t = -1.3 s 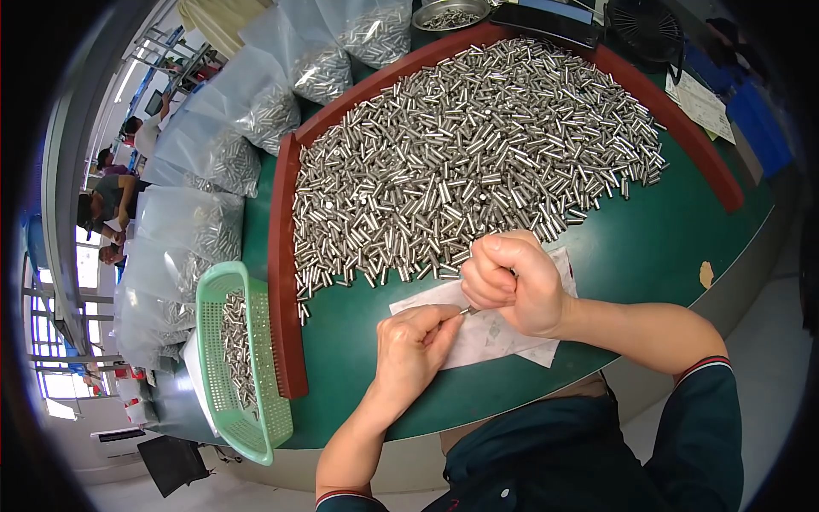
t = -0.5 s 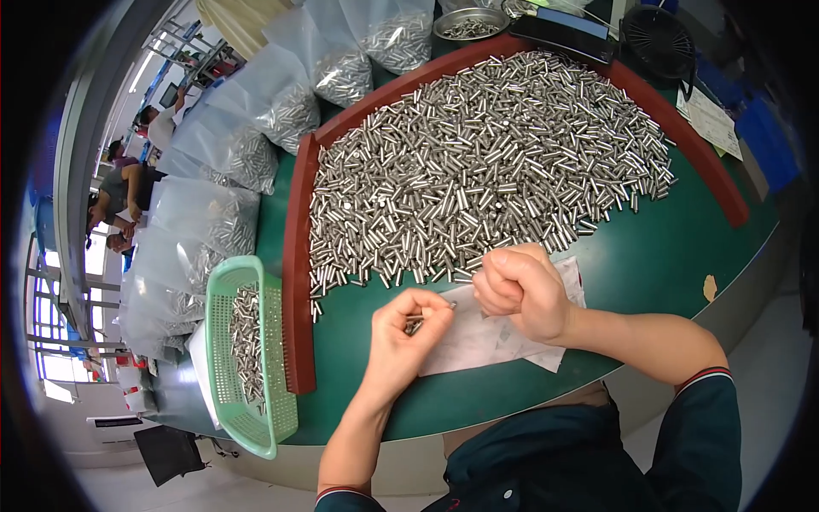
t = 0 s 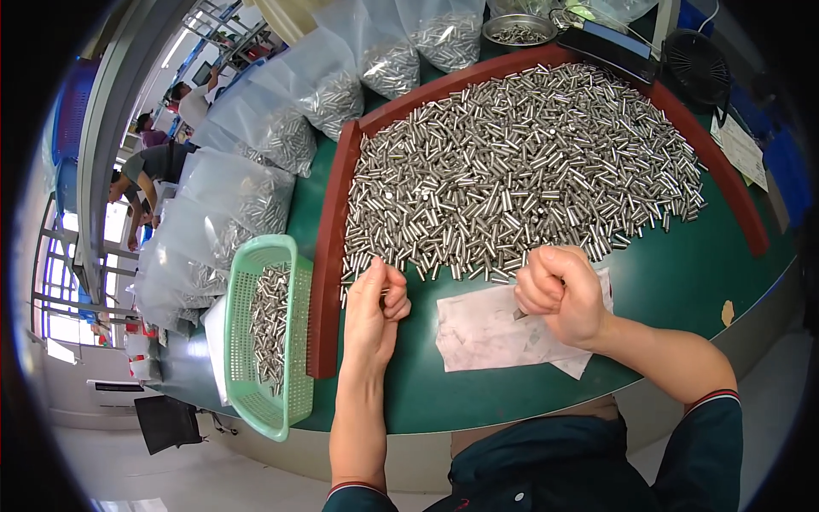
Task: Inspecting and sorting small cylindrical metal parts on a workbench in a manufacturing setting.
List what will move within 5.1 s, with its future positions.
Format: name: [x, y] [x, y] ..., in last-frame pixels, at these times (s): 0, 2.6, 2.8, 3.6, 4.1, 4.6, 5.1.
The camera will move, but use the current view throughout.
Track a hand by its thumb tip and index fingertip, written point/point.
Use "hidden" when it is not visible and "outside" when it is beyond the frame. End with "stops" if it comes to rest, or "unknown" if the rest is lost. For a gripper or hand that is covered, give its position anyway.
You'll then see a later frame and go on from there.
small cylindrical metal pin: hidden hidden [388, 273] [432, 278] [475, 302] [515, 325] [512, 324]
left hand: [376, 265]/[395, 283] [389, 275]/[372, 284] [382, 276]/[374, 282] [421, 281]/[428, 275] [407, 286]/[410, 288] [498, 331]/[496, 326] [498, 330]/[495, 327]
right hand: [540, 251]/[560, 294] [540, 248]/[563, 293] [540, 247]/[562, 293] [537, 251]/[560, 296] [507, 247]/[529, 292] [538, 256]/[560, 297] unknown

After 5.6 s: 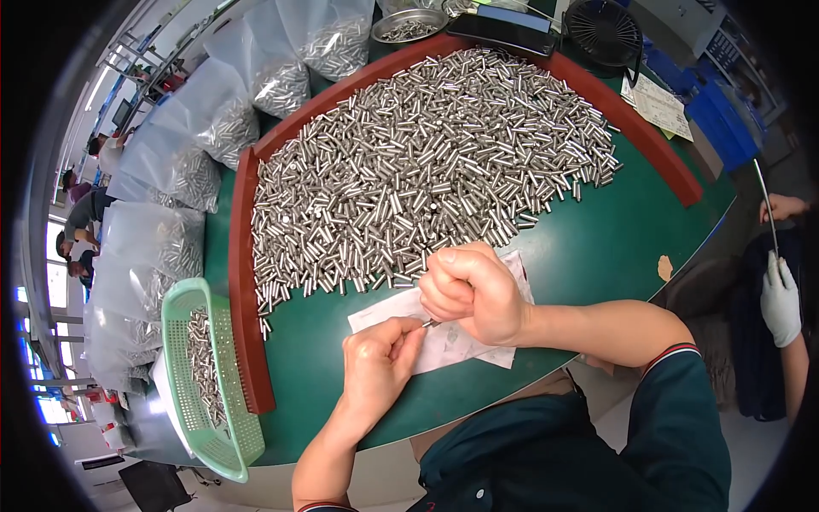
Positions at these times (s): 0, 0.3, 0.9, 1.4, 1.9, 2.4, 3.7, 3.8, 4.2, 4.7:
small cylindrical metal pin: [427, 324] [414, 327] [390, 331] [364, 335] [391, 324] [377, 327] [372, 327] [372, 326] [393, 309] [389, 306]
left hand: [417, 334]/[414, 331] [401, 334]/[397, 335] [422, 334]/[416, 329] [391, 327]/[392, 332] [383, 319]/[388, 305] [393, 328]/[389, 318] [382, 328]/[377, 319] [383, 324]/[382, 316] [376, 316]/[382, 311] [372, 316]/[377, 304]
right hand: [438, 254]/[474, 297] [407, 265]/[439, 301] [408, 274]/[437, 308] [422, 271]/[454, 308] [424, 364]/[420, 366] [430, 356]/[440, 358] [419, 355]/[442, 347] [421, 349]/[444, 342] [420, 311]/[444, 304] [413, 315]/[440, 309]

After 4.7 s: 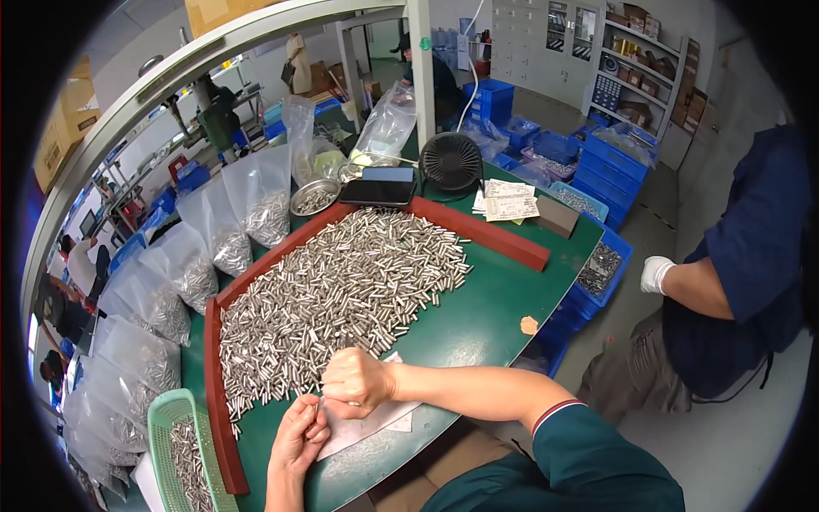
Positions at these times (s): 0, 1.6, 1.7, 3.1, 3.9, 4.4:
right hand: [329, 401]/[346, 394] [318, 365]/[335, 361] [318, 366]/[335, 362] [338, 336]/[356, 335] [332, 358]/[350, 354] [333, 410]/[352, 397]

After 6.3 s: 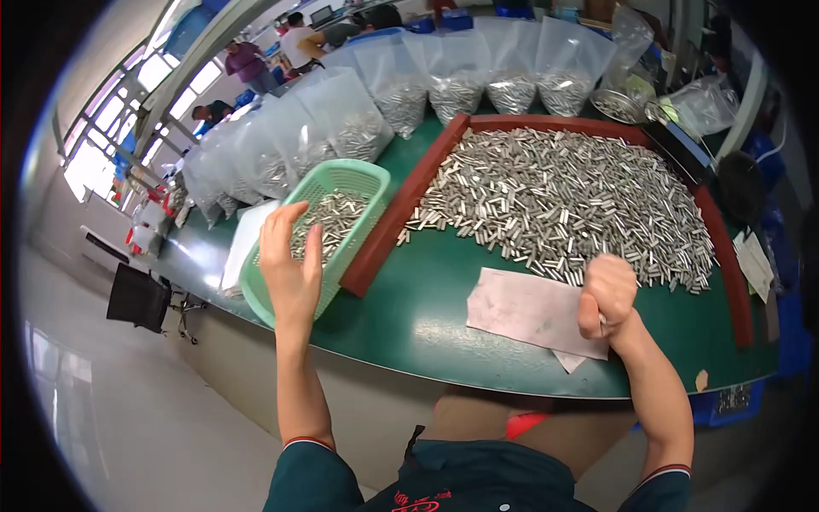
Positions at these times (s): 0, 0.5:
left hand: [316, 229]/[308, 211] [525, 279]/[528, 272]
right hand: [580, 293]/[598, 301] [579, 240]/[590, 278]

